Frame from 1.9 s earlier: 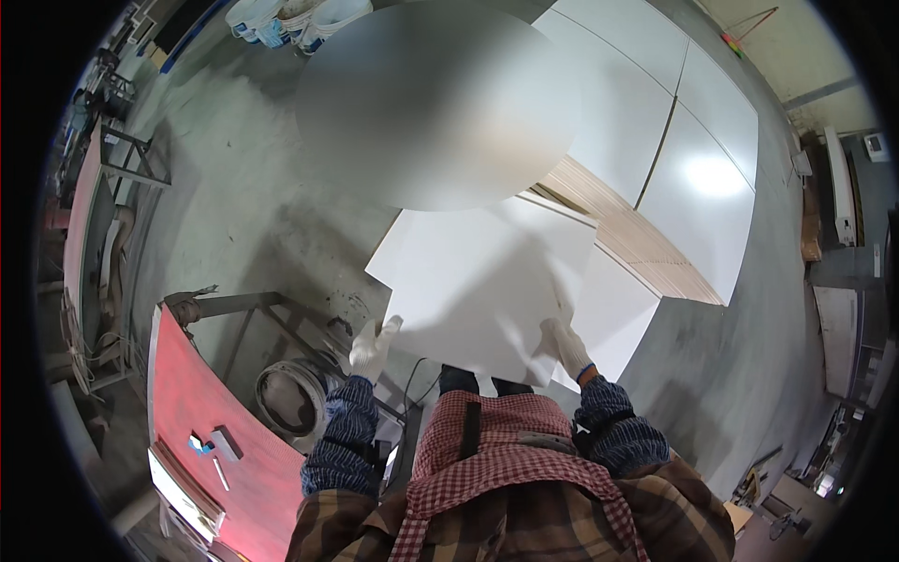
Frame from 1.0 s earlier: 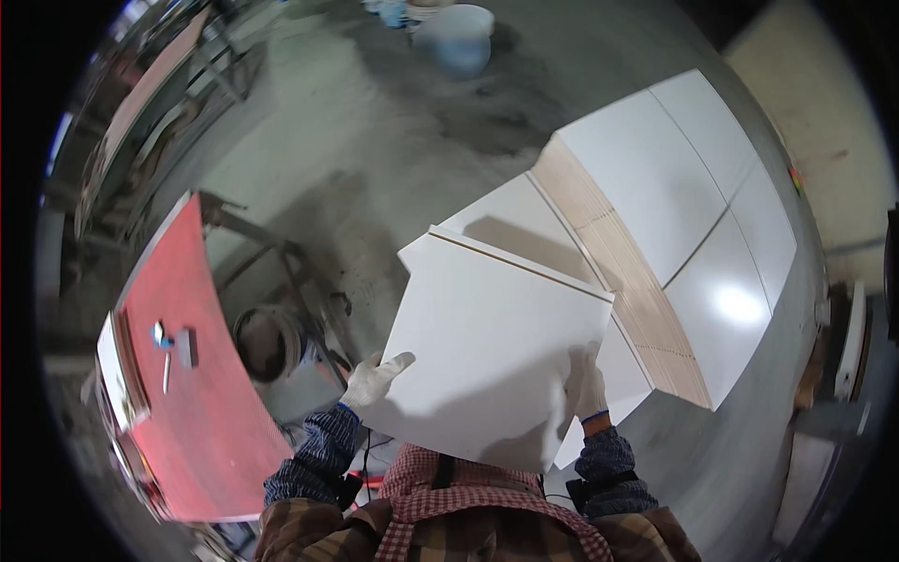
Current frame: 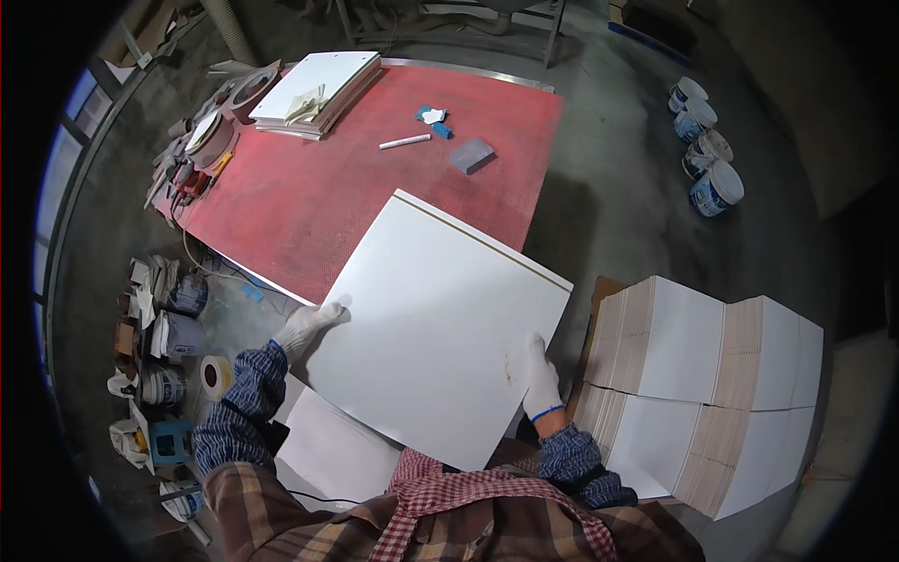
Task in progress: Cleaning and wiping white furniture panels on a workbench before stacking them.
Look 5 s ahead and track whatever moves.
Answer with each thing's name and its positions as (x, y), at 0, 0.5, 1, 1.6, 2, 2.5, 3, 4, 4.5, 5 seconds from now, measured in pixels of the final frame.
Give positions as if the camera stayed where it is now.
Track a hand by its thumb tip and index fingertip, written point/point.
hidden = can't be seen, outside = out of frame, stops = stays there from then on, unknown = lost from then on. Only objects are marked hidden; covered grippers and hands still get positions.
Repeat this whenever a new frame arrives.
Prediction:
bunch of white furniture panels: (433, 330) (401, 323) (410, 329) (405, 328) (374, 324) (275, 235) (271, 241) (443, 284) (431, 297) (475, 293)
left hand: (339, 304)/(342, 312) (356, 266)/(348, 272) (303, 261)/(278, 237) (332, 355)/(342, 353) (292, 342)/(306, 346) (203, 201)/(209, 211) (212, 212)/(200, 227) (529, 345)/(509, 315) (332, 275)/(333, 284) (377, 313)/(371, 319)
right hand: (539, 332)/(508, 349) (457, 398)/(451, 395) (458, 405)/(448, 405) (506, 343)/(507, 350) (459, 331)/(467, 342) (357, 277)/(341, 289) (351, 308)/(356, 327) (545, 315)/(542, 314) (549, 303)/(533, 315) (582, 301)/(552, 306)

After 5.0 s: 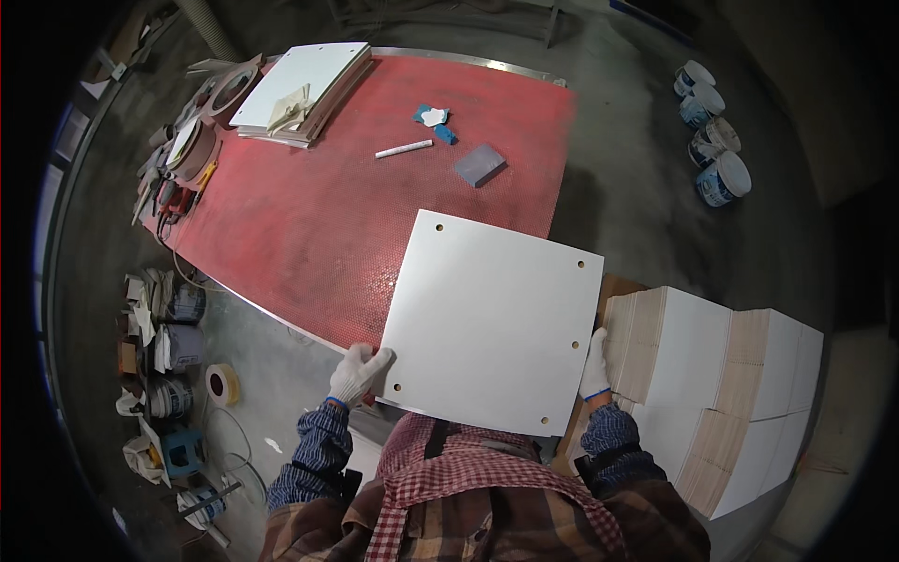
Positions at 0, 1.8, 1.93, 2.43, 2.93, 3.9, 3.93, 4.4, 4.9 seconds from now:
bunch of white furniture panels: (492, 320) (432, 348) stops
bunch of white furniture panels: (685, 348) (685, 348) (685, 348) (682, 352) (667, 356) (687, 341) (691, 340) (701, 305) (500, 330)
left hand: (392, 350)/(384, 350) (660, 306)/(652, 281) (667, 299)/(662, 277) (665, 292)/(651, 279) (635, 298)/(622, 287) (686, 310)/(666, 279) (687, 314)/(670, 278) (744, 373)/(738, 296) outside/(223, 553)
right hand: (600, 325)/(568, 324) (659, 412)/(646, 414) (659, 402)/(645, 405) (655, 395)/(642, 399) (646, 403)/(635, 414) (678, 403)/(655, 390) (678, 402)/(655, 389) (673, 367)/(655, 331) (567, 320)/(520, 277)

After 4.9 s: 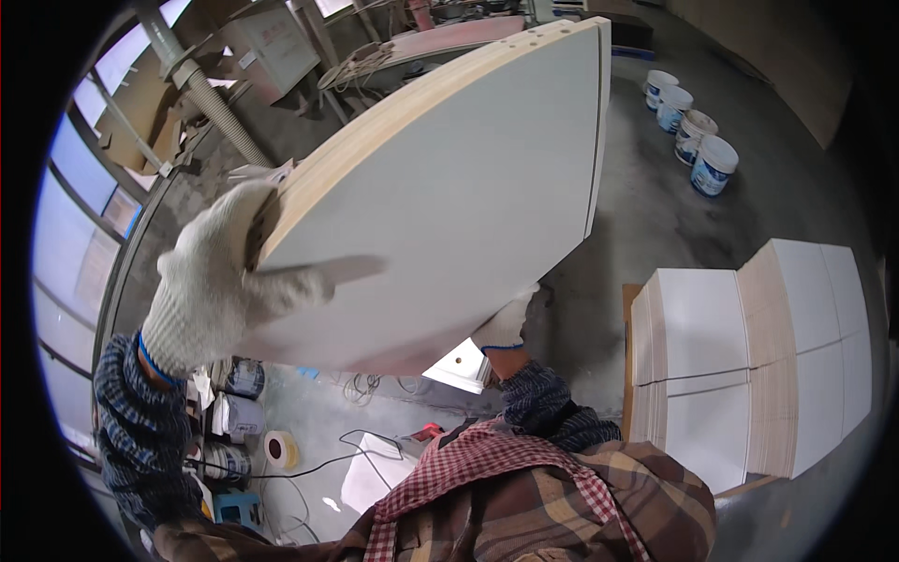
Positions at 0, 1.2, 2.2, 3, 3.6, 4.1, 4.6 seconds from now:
bunch of white furniture panels: (428, 218) (411, 297) (430, 294) (415, 289) (442, 304) (435, 295) (439, 289)
single white panel with holes and groove: hidden (418, 291) (434, 291) (415, 289) (442, 304) (435, 295) (439, 288)
left hand: (324, 290)/(277, 207) (302, 332)/(299, 290) (337, 332)/(338, 315) (339, 325)/(331, 304) (416, 218)/(416, 221) (397, 208)/(396, 212) (373, 278)/(382, 291)
right hand: (538, 275)/(496, 254) (463, 280)/(444, 275) (534, 347)/(498, 333) (511, 244)/(518, 235) (489, 224)/(514, 243) (495, 212)/(511, 226) (526, 291)/(522, 311)

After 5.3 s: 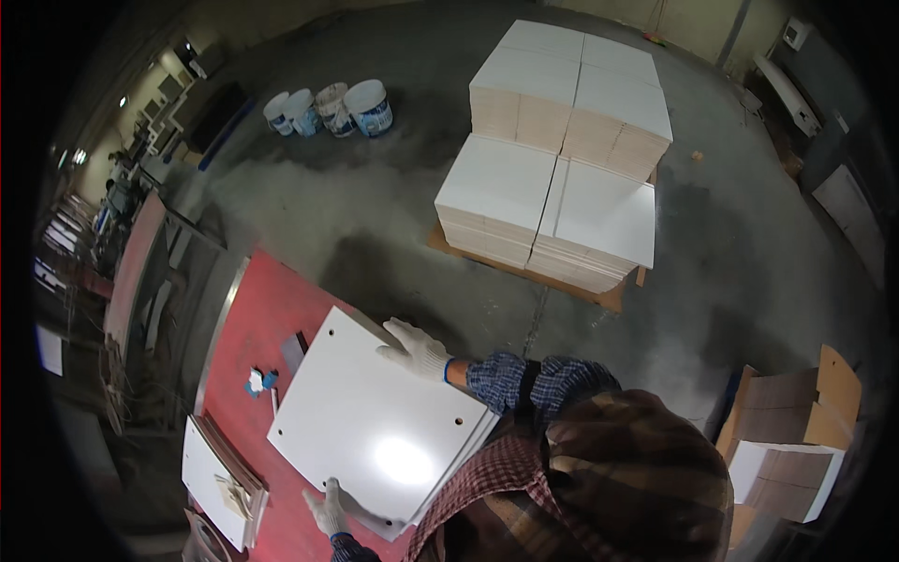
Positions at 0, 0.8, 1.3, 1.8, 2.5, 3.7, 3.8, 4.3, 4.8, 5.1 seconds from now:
folded beige wiping cloth: (235, 495) (235, 495) (235, 495) (235, 495) (262, 443) (340, 357) (341, 328) (370, 412) (290, 417) (360, 513)
left hand: (324, 480)/(313, 478) (440, 433)/(448, 444) (314, 488)/(299, 482) (250, 496)/(235, 486) (240, 490)/(234, 466) (365, 503)/(353, 508) (365, 503)/(352, 508) (363, 506)/(349, 509) (375, 495)/(358, 497) (349, 544)/(350, 530)
right hand: (381, 352)/(390, 317) (317, 350)/(289, 367) (364, 443)/(374, 434) (359, 437)/(369, 432) (330, 506)/(319, 487) (342, 386)/(319, 364) (324, 349)/(313, 324) (382, 439)/(349, 420) (291, 439)/(272, 418) (384, 534)/(353, 527)

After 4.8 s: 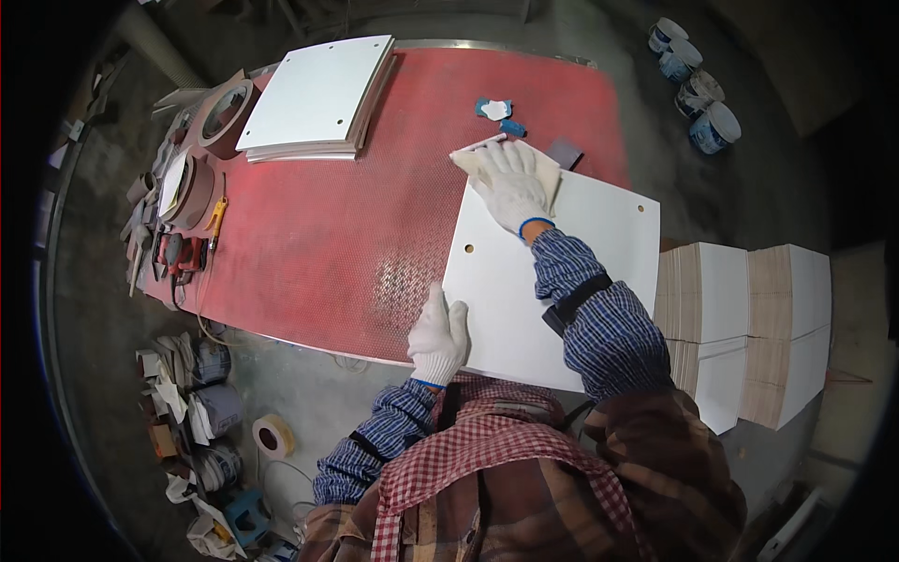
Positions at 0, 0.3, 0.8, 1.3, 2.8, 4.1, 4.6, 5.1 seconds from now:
folded beige wiping cloth: (506, 171) (436, 306) (495, 322) (625, 354) (587, 321) (636, 227) (483, 194) (623, 293)
left hand: (459, 307)/(433, 283) (354, 295)/(367, 284) (331, 291)/(346, 282) (452, 274)/(429, 246) (327, 291)/(324, 279) (443, 283)/(430, 262) (444, 284)/(434, 265) (447, 276)/(447, 258)
right hand: (476, 179)/(486, 147) (410, 338)/(399, 297) (459, 329)/(467, 289) (586, 342)/(609, 315) (546, 333)/(546, 299) (593, 221)/(608, 195) (447, 213)/(444, 179) (593, 274)/(616, 255)

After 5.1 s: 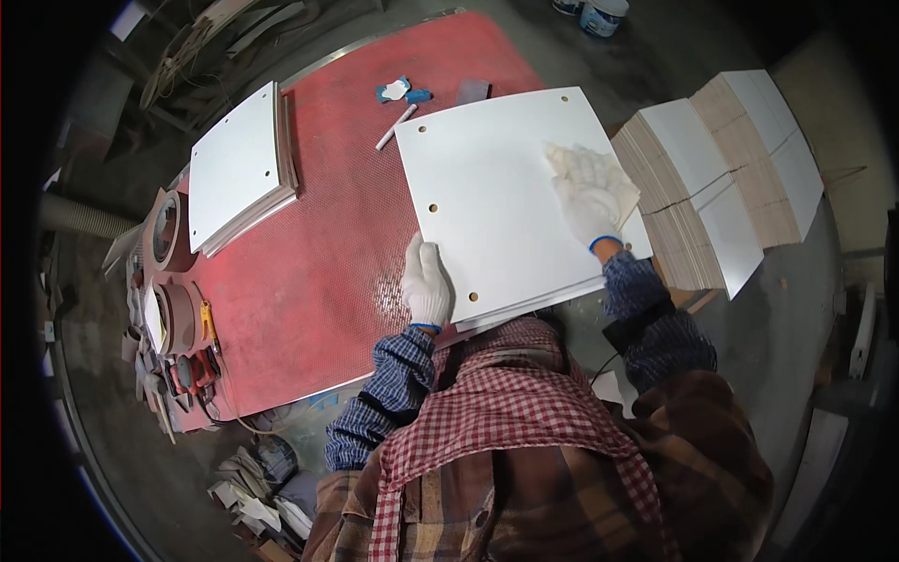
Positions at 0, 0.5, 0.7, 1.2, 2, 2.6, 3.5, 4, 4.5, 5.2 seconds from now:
single white panel with holes and groove: (517, 200) (517, 200) (517, 200) (511, 220) (545, 201) (486, 154) (507, 181) (497, 194) stops
folded beige wiping cloth: (593, 180) (529, 266) (635, 241) (620, 277) (641, 343) (639, 256) (512, 236) (554, 103) (416, 184) (500, 265)
left hand: (430, 246)/(422, 233) (394, 241)/(400, 234) (430, 256)/(417, 237) (417, 294)/(403, 272) (380, 259)/(421, 194) (372, 132)/(365, 133) (423, 226)/(378, 209) (422, 242)/(386, 226) (419, 254)/(420, 261) (353, 247)/(426, 256)
right hand: (558, 179)/(569, 153) (489, 284)/(492, 247) (607, 234)/(620, 206) (609, 296)/(624, 266) (664, 352)/(663, 330) (633, 252)/(640, 217) (474, 272)/(468, 234) (510, 105)/(520, 83) (394, 215)/(379, 183) (480, 303)/(465, 266)

